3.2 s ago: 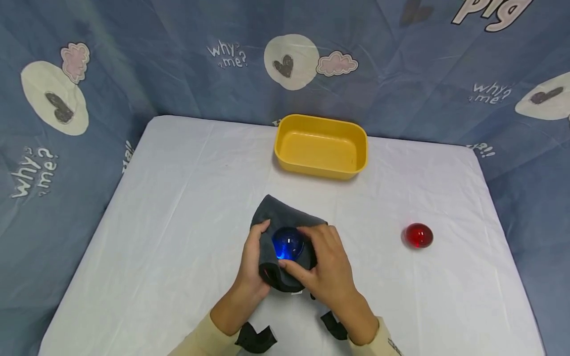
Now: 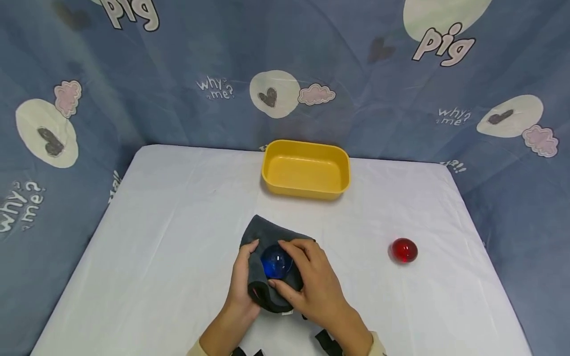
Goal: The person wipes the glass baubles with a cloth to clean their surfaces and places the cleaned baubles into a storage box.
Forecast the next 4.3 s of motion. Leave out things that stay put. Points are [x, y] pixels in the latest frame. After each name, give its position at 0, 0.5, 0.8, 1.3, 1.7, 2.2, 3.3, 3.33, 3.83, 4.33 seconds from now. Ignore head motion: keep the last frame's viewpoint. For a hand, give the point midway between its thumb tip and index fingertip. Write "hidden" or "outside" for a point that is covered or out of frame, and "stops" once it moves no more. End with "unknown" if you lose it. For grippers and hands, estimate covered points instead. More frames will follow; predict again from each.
left hand: [257, 236] [257, 238] [257, 238] [256, 238] [254, 238] [251, 240] [252, 240] [252, 240] [249, 239] [248, 243]

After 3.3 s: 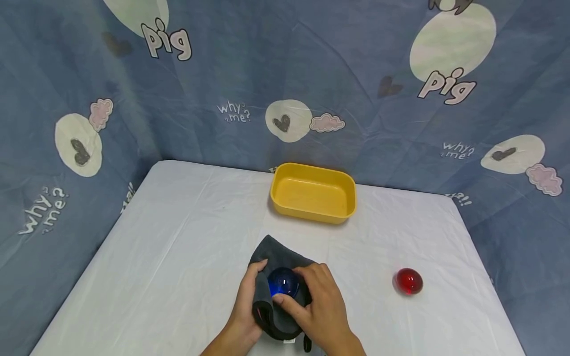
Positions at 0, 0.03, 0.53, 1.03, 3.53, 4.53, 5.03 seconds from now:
blue glass ball: [284, 284] [284, 284] [282, 282] [283, 281] [325, 207] stops
dark grey cloth: [281, 286] [281, 286] [280, 282] [275, 287] [267, 288] [273, 284] [279, 286]
left hand: [260, 256] [260, 256] [256, 255] [255, 259] [244, 259] [245, 252] [253, 253]
right hand: [274, 282] [274, 282] [270, 279] [277, 273] [325, 196] [398, 279] [406, 277]

